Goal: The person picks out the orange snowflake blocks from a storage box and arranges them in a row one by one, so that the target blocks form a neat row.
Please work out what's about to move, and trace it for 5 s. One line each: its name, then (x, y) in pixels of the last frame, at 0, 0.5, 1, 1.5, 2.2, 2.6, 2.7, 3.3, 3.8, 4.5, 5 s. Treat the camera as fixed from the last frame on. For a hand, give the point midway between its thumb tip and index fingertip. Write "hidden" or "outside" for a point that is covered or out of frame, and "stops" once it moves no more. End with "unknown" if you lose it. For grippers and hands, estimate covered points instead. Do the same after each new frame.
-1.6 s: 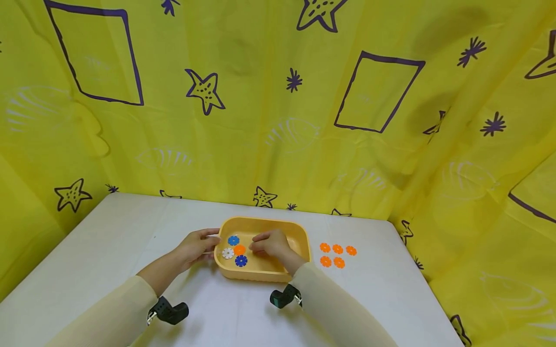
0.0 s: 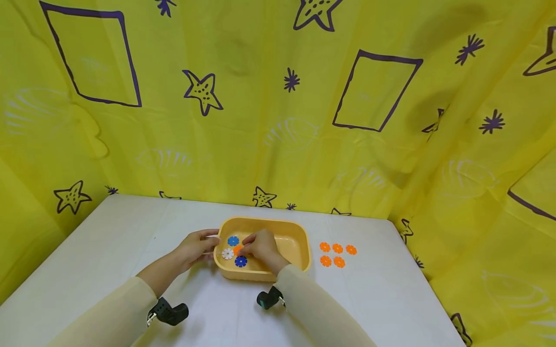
orange snowflake block: (238, 251) (238, 251) (238, 250) (239, 250) (240, 250) (241, 249) (240, 249) (243, 248) (243, 248) (252, 248) (257, 249)
right hand: (244, 250) (242, 250) (243, 251) (244, 250) (247, 249) (247, 248) (247, 248) (249, 245) (251, 244) (260, 244) (264, 246)

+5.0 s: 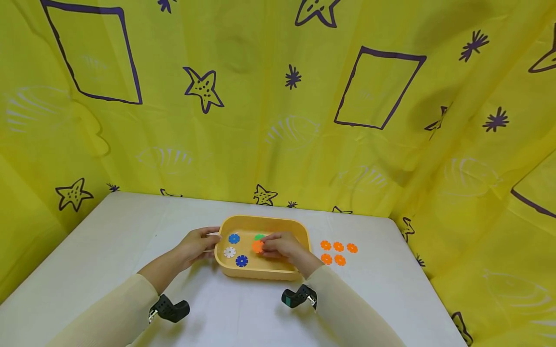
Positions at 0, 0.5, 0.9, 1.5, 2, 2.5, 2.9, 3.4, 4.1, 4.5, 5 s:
orange snowflake block: (258, 247) (264, 249) (269, 248) (272, 245) (279, 243) (287, 244) (294, 242) (302, 244) (312, 246) (322, 246) (332, 249)
right hand: (265, 244) (271, 246) (275, 245) (280, 243) (286, 241) (294, 241) (301, 241) (310, 242) (319, 244) (329, 246) (339, 249)

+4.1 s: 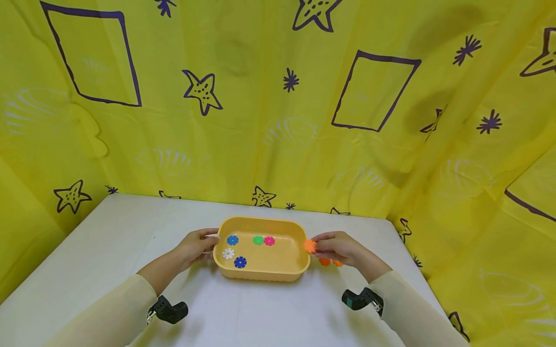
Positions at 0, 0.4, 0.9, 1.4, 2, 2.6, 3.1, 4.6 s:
orange snowflake block: (310, 247) (320, 247) (330, 250) (339, 252) (345, 255) (350, 256) (352, 260) (352, 264)
right hand: (317, 245) (327, 247) (337, 250) (345, 252) (352, 254) (358, 256) (360, 261) (362, 263)

